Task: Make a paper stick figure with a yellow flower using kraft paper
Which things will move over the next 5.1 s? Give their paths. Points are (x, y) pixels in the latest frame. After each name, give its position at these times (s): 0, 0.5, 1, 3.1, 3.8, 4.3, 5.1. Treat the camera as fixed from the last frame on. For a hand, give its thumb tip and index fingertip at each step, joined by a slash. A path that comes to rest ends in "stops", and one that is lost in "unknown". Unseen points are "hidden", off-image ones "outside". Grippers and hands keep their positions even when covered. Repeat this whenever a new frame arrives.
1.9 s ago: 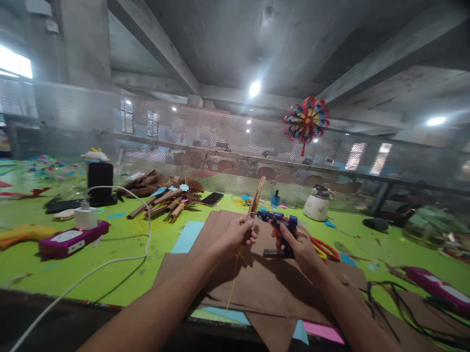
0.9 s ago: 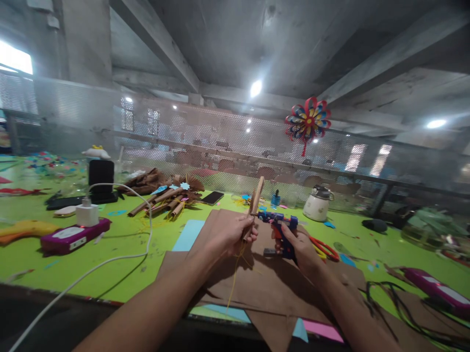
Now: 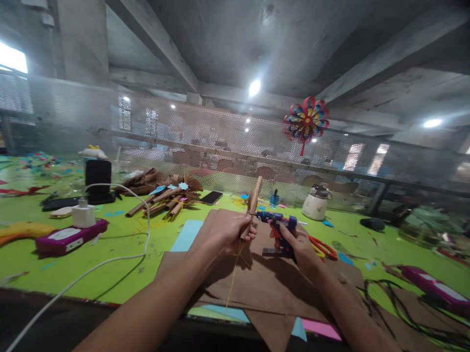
blue hot glue gun: (283, 227) (289, 225) (288, 224) (281, 251) stops
right hand: (281, 227)/(273, 234) (288, 224)/(278, 231) (287, 224)/(278, 232) (262, 224)/(257, 223) (261, 227)/(255, 215) (259, 230)/(257, 212) (282, 213)/(283, 204)

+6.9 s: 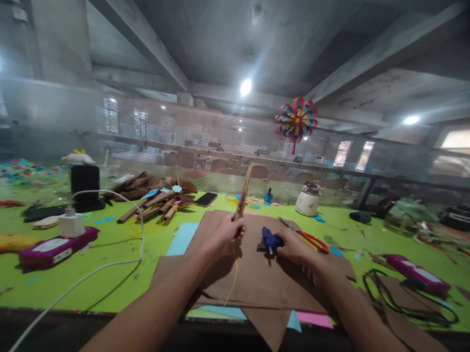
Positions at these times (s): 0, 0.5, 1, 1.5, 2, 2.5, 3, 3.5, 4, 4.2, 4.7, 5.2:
rolled kraft paper figure with wings and yellow string: (243, 198) (252, 201) (255, 203) (254, 204) (255, 204) (253, 205) (257, 207) (256, 208) (256, 209) (253, 208) (256, 208) (243, 205)
blue hot glue gun: (272, 242) (292, 221) (289, 221) (288, 223) (288, 223) (287, 223) (287, 223) (284, 226) (284, 226) (285, 226) (282, 227) (286, 225)
left hand: (247, 220)/(243, 221) (253, 218)/(253, 223) (255, 219)/(255, 227) (254, 220)/(255, 228) (254, 220)/(255, 228) (255, 218)/(254, 226) (258, 221)/(257, 230) (256, 222)/(258, 227) (255, 220)/(256, 226) (253, 220)/(255, 225) (254, 222)/(257, 227) (245, 215)/(247, 217)
right hand: (280, 248)/(274, 244) (289, 221)/(276, 226) (286, 221)/(277, 230) (285, 222)/(279, 232) (285, 222)/(280, 232) (285, 223)/(281, 235) (284, 222)/(278, 232) (282, 226)/(281, 240) (283, 230)/(284, 241) (286, 229)/(284, 242) (281, 228)/(280, 241) (280, 228)/(280, 231)

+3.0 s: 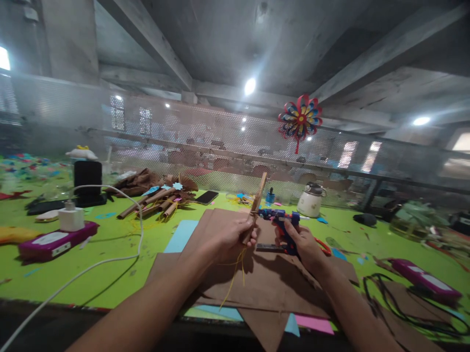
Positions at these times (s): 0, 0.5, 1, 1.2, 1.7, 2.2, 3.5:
rolled kraft paper figure with wings and yellow string: (256, 206) (256, 207) (255, 208) (252, 206) (256, 207) (242, 203) (260, 205)
blue hot glue gun: (286, 223) (284, 225) (284, 226) (285, 226) (282, 227) (286, 225) (279, 255)
left hand: (257, 221)/(256, 229) (256, 221)/(257, 226) (254, 220)/(256, 225) (252, 219)/(254, 224) (253, 221)/(256, 227) (244, 214)/(246, 216) (258, 228)/(258, 231)
right hand: (284, 222)/(278, 233) (282, 226)/(281, 241) (283, 230)/(284, 242) (286, 229)/(284, 243) (281, 228)/(280, 241) (280, 228)/(280, 231) (268, 206)/(271, 210)

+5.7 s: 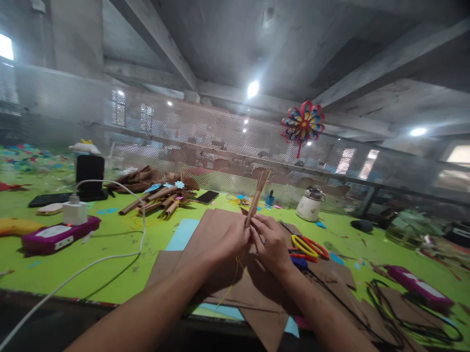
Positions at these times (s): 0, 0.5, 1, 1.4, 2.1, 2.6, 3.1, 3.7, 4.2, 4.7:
rolled kraft paper figure with wings and yellow string: (253, 206) (253, 206) (255, 203) (250, 204) (242, 201) (249, 204) (250, 203) (249, 202) (249, 202) (254, 202)
right hand: (254, 229)/(248, 219) (258, 227)/(258, 213) (260, 220)/(257, 230) (260, 221)/(258, 228) (248, 227)/(243, 231) (242, 234)/(240, 241) (242, 234)/(242, 239) (242, 234)/(242, 241) stops

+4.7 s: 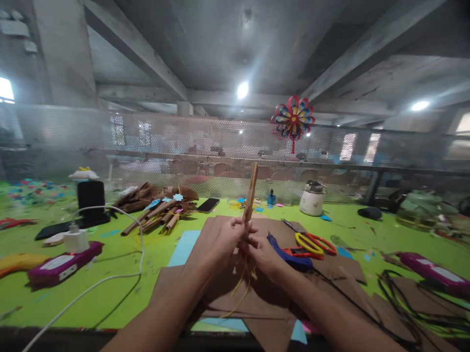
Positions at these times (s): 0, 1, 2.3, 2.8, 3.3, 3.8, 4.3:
rolled kraft paper figure with wings and yellow string: (248, 208) (248, 215) (252, 212) (250, 214) (260, 212) (255, 213) (247, 210)
right hand: (238, 243)/(238, 249) (239, 246)/(238, 257) (244, 247)/(241, 253) (243, 252)/(237, 256) (251, 245)/(243, 248) (259, 246)/(247, 251) (246, 245)/(243, 246)

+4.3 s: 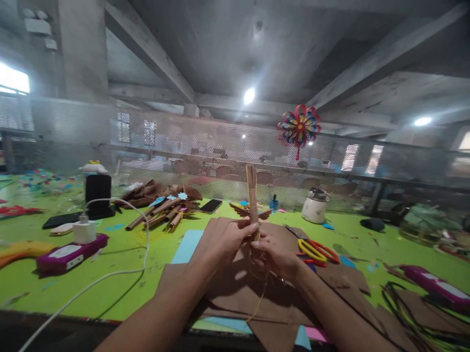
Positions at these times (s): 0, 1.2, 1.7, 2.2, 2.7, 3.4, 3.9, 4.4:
rolled kraft paper figure with wings and yellow string: (253, 210) (236, 212) (233, 208) (235, 208) (234, 207) (231, 226) (234, 234) (236, 234)
left hand: (259, 226)/(262, 230) (239, 213)/(242, 214) (238, 212)/(242, 214) (240, 213)/(241, 214) (240, 212)/(241, 214) (236, 231)/(236, 229) (239, 233)/(234, 234) unknown
right hand: (252, 245)/(249, 246) (245, 241)/(244, 252) (240, 246)/(233, 260) (237, 251)/(230, 264) (239, 253)/(231, 266) (263, 255)/(254, 262) (315, 260)/(310, 267) (360, 264)/(359, 276)

